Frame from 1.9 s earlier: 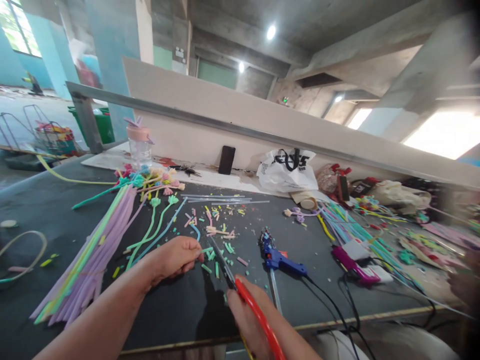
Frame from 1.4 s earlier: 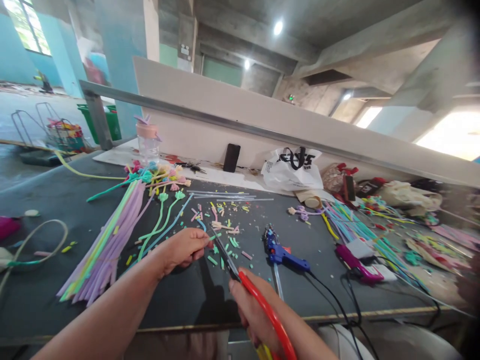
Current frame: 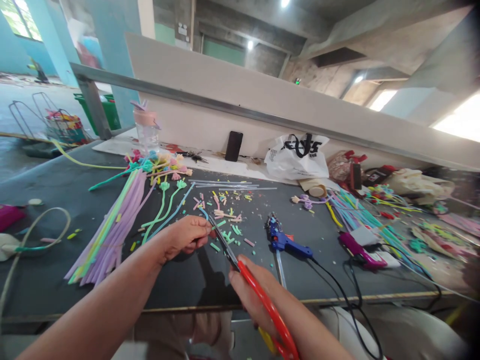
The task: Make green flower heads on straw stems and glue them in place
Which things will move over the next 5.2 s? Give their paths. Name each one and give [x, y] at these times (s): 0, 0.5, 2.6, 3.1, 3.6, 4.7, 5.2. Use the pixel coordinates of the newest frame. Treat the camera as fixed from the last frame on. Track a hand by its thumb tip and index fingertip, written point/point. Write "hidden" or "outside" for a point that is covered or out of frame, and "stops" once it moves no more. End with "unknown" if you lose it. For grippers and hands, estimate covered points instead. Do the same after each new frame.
red and yellow handled scissors: [241, 270] [242, 270] hidden [226, 170] [231, 171] stops

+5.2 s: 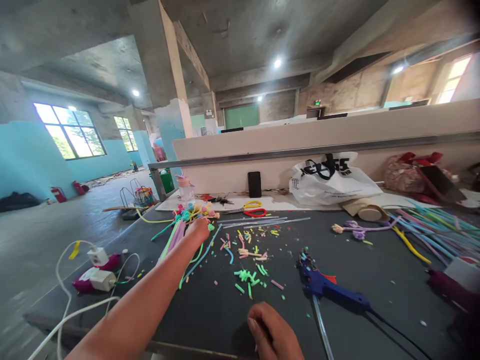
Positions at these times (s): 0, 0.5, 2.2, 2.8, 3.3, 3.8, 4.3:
green flower with shorter stem: hidden hidden [200, 247] [200, 235] [202, 238] stops

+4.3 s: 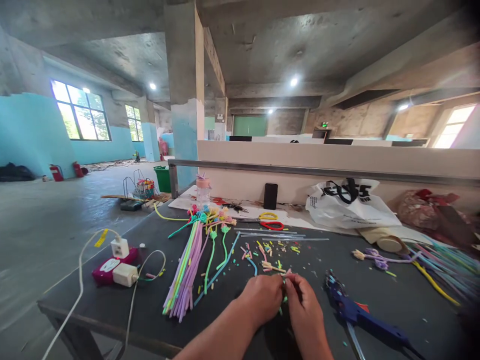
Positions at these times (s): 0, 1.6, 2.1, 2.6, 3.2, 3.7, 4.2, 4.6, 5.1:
green flower with longer stem: [210, 262] hidden [218, 294] [245, 293] [272, 293] [217, 249] [218, 253] stops
right hand: [286, 281]/[283, 282] [287, 283]/[283, 291] [286, 281]/[284, 292] [286, 283]/[285, 293] [304, 300]/[288, 290] [298, 297]/[283, 286] [285, 290]/[281, 300] [272, 289]/[272, 297] [255, 300]/[263, 317]

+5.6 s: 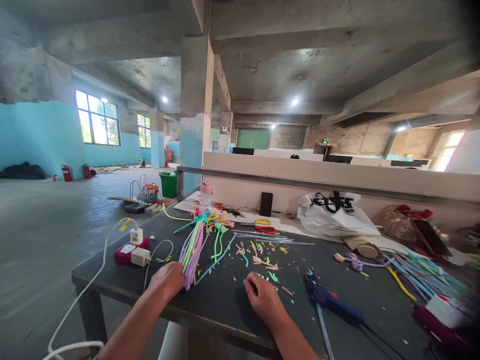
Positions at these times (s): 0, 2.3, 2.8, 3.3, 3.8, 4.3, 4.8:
long green pipe cleaner: [191, 247] hidden [251, 339] [260, 340] [244, 336] [249, 325] [252, 336]
right hand: [246, 281]/[248, 291] [191, 297]/[187, 271] unknown

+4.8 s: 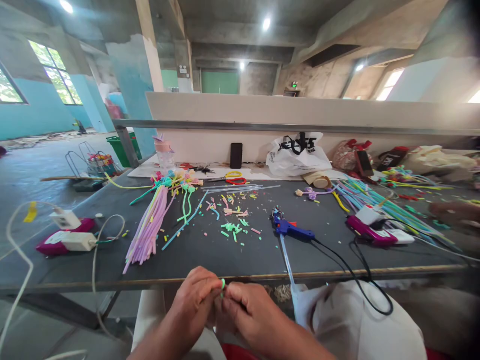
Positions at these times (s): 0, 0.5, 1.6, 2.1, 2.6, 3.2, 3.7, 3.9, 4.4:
long green pipe cleaner: [223, 284] [220, 315] [220, 303] [218, 286] [216, 279] [222, 278] [216, 279] [217, 279] [222, 293]
left hand: [219, 290]/[227, 295] [223, 324]/[217, 328] [218, 313]/[217, 316] [217, 290]/[217, 302] [218, 285]/[223, 297] [221, 295]/[234, 285] [216, 285]/[222, 286] [218, 285]/[223, 286] [217, 298]/[223, 300]
right hand: [225, 304]/[235, 322] [225, 306]/[224, 316] [221, 300]/[228, 306] [221, 292]/[220, 304] [215, 289]/[217, 303] [220, 282]/[223, 290] [218, 286]/[219, 298] [219, 285]/[225, 299] [230, 295]/[234, 299]

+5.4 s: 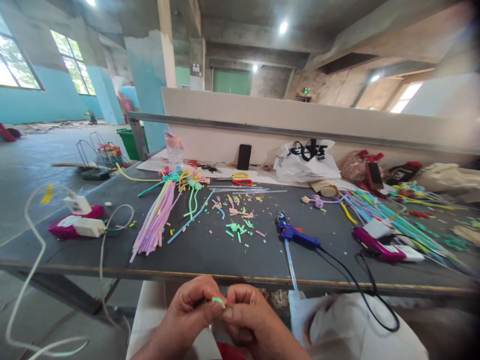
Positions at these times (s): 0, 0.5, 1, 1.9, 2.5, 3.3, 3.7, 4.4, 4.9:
long green pipe cleaner: [218, 302] [228, 308] [240, 267] [275, 233] [270, 234] stops
left hand: [222, 304]/[220, 315] [230, 311]/[236, 315] [242, 269]/[246, 268] [274, 234]/[280, 232] [268, 232]/[271, 235] [267, 228]/[271, 233] [267, 230]/[271, 236] [263, 230]/[268, 234] [263, 233]/[273, 234]
right hand: [225, 313]/[234, 313] [236, 308]/[241, 318] [244, 270]/[249, 273] [278, 233]/[280, 236] [272, 230]/[275, 240] [267, 228]/[270, 242] [265, 231]/[274, 242] [267, 229]/[271, 240] [268, 235]/[274, 243]

